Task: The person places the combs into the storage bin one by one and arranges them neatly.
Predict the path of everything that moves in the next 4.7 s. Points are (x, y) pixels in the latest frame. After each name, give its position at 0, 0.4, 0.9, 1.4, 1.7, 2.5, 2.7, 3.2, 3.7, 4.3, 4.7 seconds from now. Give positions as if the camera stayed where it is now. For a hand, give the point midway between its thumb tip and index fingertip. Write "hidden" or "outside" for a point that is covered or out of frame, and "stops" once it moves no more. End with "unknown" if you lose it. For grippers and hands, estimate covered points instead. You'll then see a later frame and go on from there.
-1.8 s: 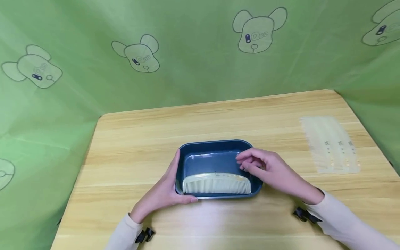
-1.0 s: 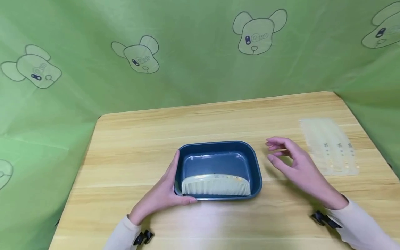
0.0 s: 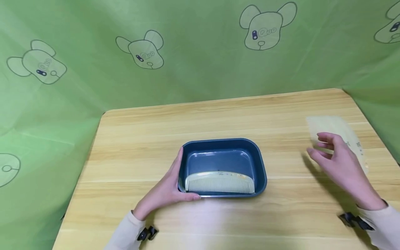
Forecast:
cream plastic comb: (321, 138) (321, 138) (321, 138) (325, 144) (323, 144) (313, 147) (308, 146) (295, 144) (277, 150) (260, 156) (249, 160)
right hand: (321, 141) (326, 143) (330, 150) (336, 149) (338, 147) (330, 144) (328, 143) (313, 140) (298, 146) (282, 150) (273, 153)

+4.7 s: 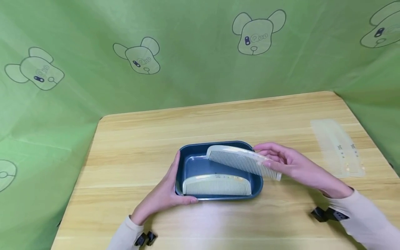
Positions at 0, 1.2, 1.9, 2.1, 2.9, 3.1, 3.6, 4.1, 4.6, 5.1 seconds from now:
cream plastic comb: (244, 161) (220, 175) (218, 182) stops
right hand: (268, 154) (245, 169) (239, 175) (239, 176) (237, 177) (237, 175) (245, 167) (264, 159) (290, 145) (309, 141)

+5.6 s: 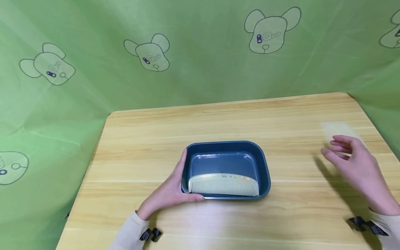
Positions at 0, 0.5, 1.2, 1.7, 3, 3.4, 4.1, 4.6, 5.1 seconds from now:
cream plastic comb: (336, 133) (336, 133) (336, 133) (344, 148) (324, 141) (313, 139) (274, 148) (259, 156) (243, 162)
right hand: (335, 143) (345, 146) (345, 154) (352, 150) (338, 142) (331, 141) (295, 149) (282, 154) (268, 159)

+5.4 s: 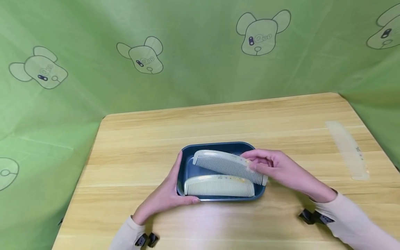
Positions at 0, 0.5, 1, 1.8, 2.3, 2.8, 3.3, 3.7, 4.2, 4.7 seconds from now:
cream plastic comb: (231, 165) (223, 173) (221, 182) stops
right hand: (254, 160) (244, 168) (240, 173) (239, 176) (239, 165) (265, 149) (305, 131) (330, 127) (336, 133) (343, 134)

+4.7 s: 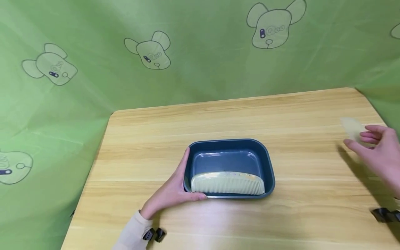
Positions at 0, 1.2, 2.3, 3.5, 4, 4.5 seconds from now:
cream plastic comb: (357, 134) (362, 146) (333, 141) (289, 147) (274, 155) (258, 160)
right hand: (359, 132) (371, 142) (344, 139) (307, 142) (292, 146) (276, 152)

